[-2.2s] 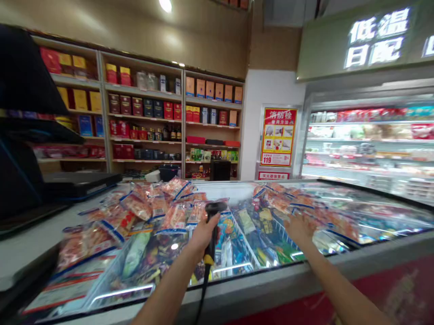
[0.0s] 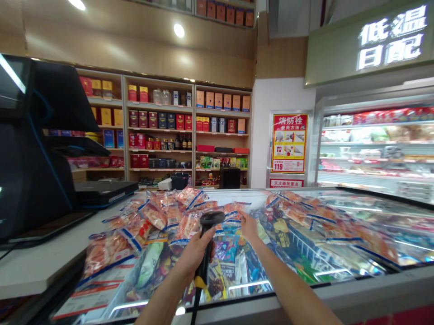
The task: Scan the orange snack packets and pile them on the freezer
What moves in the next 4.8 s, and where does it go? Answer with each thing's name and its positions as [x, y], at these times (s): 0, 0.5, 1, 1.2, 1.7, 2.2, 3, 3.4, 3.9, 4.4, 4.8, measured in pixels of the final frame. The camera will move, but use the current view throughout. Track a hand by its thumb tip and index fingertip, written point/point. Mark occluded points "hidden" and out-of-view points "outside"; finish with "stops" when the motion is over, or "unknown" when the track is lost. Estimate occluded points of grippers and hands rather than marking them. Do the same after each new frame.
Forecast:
black and yellow barcode scanner: [207, 240] [217, 237] [218, 236] [217, 236] [219, 240] [220, 241] [225, 243] [198, 238] [198, 242] [238, 237] [263, 233]
orange snack packet: [293, 212] [293, 212] [289, 212] [285, 222] [279, 219] [275, 215] [257, 204] [236, 201] [215, 202] stops
left hand: [215, 227]/[214, 241] [223, 225]/[222, 239] [226, 224]/[225, 239] [224, 224]/[223, 238] [226, 230]/[225, 243] [227, 231]/[227, 246] [232, 235]/[232, 250] [206, 227]/[205, 237] [206, 231]/[206, 245] [245, 227]/[244, 239] [272, 224]/[269, 234]
right hand: [243, 217]/[239, 211] [278, 218]/[274, 214] [292, 231]/[288, 225] [279, 229]/[275, 229] [290, 223]/[290, 226] [282, 221]/[284, 224] [265, 216]/[264, 217] [247, 209]/[246, 210] [245, 208]/[243, 205] [305, 220]/[303, 216] [320, 224]/[321, 221]

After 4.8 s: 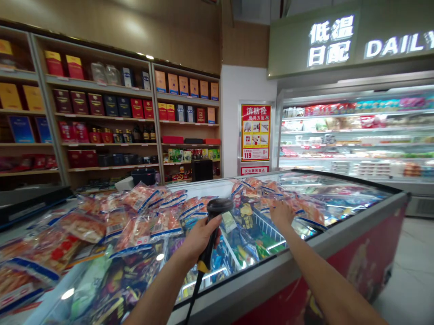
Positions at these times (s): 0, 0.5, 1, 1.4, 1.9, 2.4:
black and yellow barcode scanner: [213, 227] [211, 231] [150, 248] [136, 255] [122, 253] [109, 263]
orange snack packet: [278, 204] [258, 200] [206, 198] [198, 201] [180, 208] [184, 227]
left hand: [222, 216]/[220, 227] [220, 219]/[218, 234] [161, 231]/[162, 244] [146, 239]/[150, 253] [135, 236]/[137, 247] [122, 245]/[126, 260]
right hand: [273, 206]/[274, 202] [264, 206]/[262, 204] [215, 205]/[216, 204] [208, 210]/[208, 208] [191, 218]/[186, 216] [184, 214]/[199, 201]

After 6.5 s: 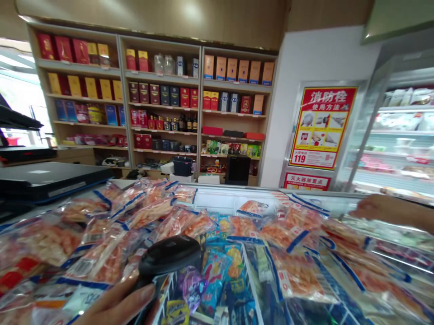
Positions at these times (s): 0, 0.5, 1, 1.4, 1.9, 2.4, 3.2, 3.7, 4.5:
orange snack packet: [292, 271] [292, 271] [263, 274] [243, 296] outside outside outside outside hidden
right hand: [345, 213]/[358, 222] [243, 233]/[246, 220] [256, 277]/[259, 258] [245, 303]/[246, 284] [243, 312]/outside unknown

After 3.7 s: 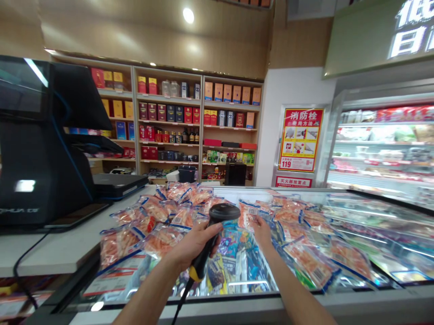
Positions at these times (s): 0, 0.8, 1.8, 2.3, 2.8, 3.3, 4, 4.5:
black and yellow barcode scanner: [216, 233] [182, 237] [202, 235] [202, 240] [214, 237] [216, 236] [164, 241] [180, 247]
orange snack packet: [249, 217] [218, 223] [224, 225] [224, 225] [224, 225] [224, 225] hidden hidden
orange snack packet: [265, 207] [265, 207] [255, 208] [251, 223] [251, 218] [248, 218] [207, 219] [208, 223]
left hand: [221, 225]/[221, 236] [189, 225]/[189, 237] [208, 225]/[206, 238] [208, 229]/[207, 241] [219, 228]/[216, 239] [222, 228]/[221, 242] [173, 229]/[173, 242] [190, 237]/[189, 251]
right hand: [252, 221]/[252, 215] [227, 223]/[226, 217] [259, 224]/[255, 223] [254, 222]/[260, 229] [258, 219]/[260, 218] [254, 219]/[257, 216] [216, 215]/[219, 214] [225, 218]/[229, 214]

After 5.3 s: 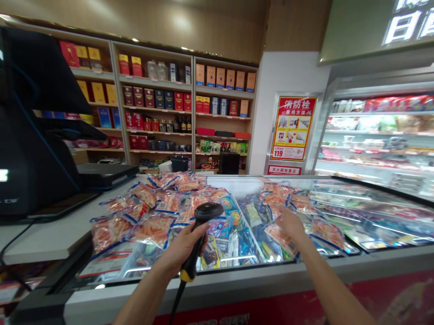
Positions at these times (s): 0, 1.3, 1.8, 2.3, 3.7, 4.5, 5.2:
black and yellow barcode scanner: [201, 232] [200, 228] [167, 220] [147, 224] [205, 225] [215, 218] [192, 212]
orange snack packet: [283, 235] [242, 195] [225, 186] [188, 191] hidden hidden hidden
orange snack packet: [279, 211] [279, 211] [279, 211] [279, 211] [252, 215] [247, 201] [235, 193]
left hand: [207, 225]/[207, 236] [207, 221]/[204, 231] [174, 212]/[175, 223] [156, 215]/[157, 227] [213, 217]/[213, 225] [221, 212]/[220, 226] [200, 205]/[200, 215]
right hand: [279, 219]/[277, 209] [249, 192]/[251, 193] [233, 185]/[240, 184] [194, 192]/[200, 184] [254, 215]/[262, 219] [250, 203]/[252, 200] [243, 195]/[246, 193]

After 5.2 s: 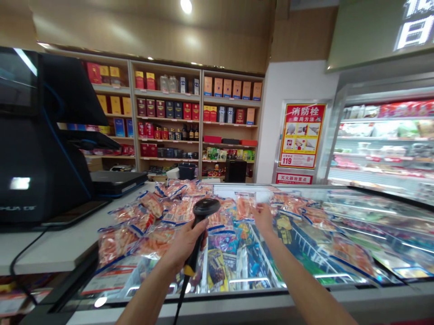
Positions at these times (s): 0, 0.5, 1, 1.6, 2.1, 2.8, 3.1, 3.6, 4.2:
black and yellow barcode scanner: [199, 227] [187, 229] [194, 234] [209, 234] [218, 223] [233, 231] [238, 232] [212, 232] [205, 237]
orange snack packet: [245, 206] [215, 209] [187, 217] stops
orange snack packet: [264, 209] [264, 209] [264, 209] [258, 210] [255, 216] [258, 213] [261, 215] [247, 222] [227, 216]
left hand: [208, 219]/[208, 231] [195, 222]/[196, 231] [201, 226]/[201, 239] [216, 227]/[216, 240] [225, 217]/[224, 229] [240, 224]/[239, 237] [247, 227]/[245, 240] [220, 224]/[220, 238] [212, 229]/[213, 242]
right hand: [253, 207]/[256, 205] [214, 210]/[227, 203] [220, 205]/[224, 202] [263, 224]/[258, 222] [259, 222]/[264, 226] [264, 222]/[264, 221] [263, 221]/[263, 222] [255, 223]/[256, 217] [230, 218]/[230, 209]

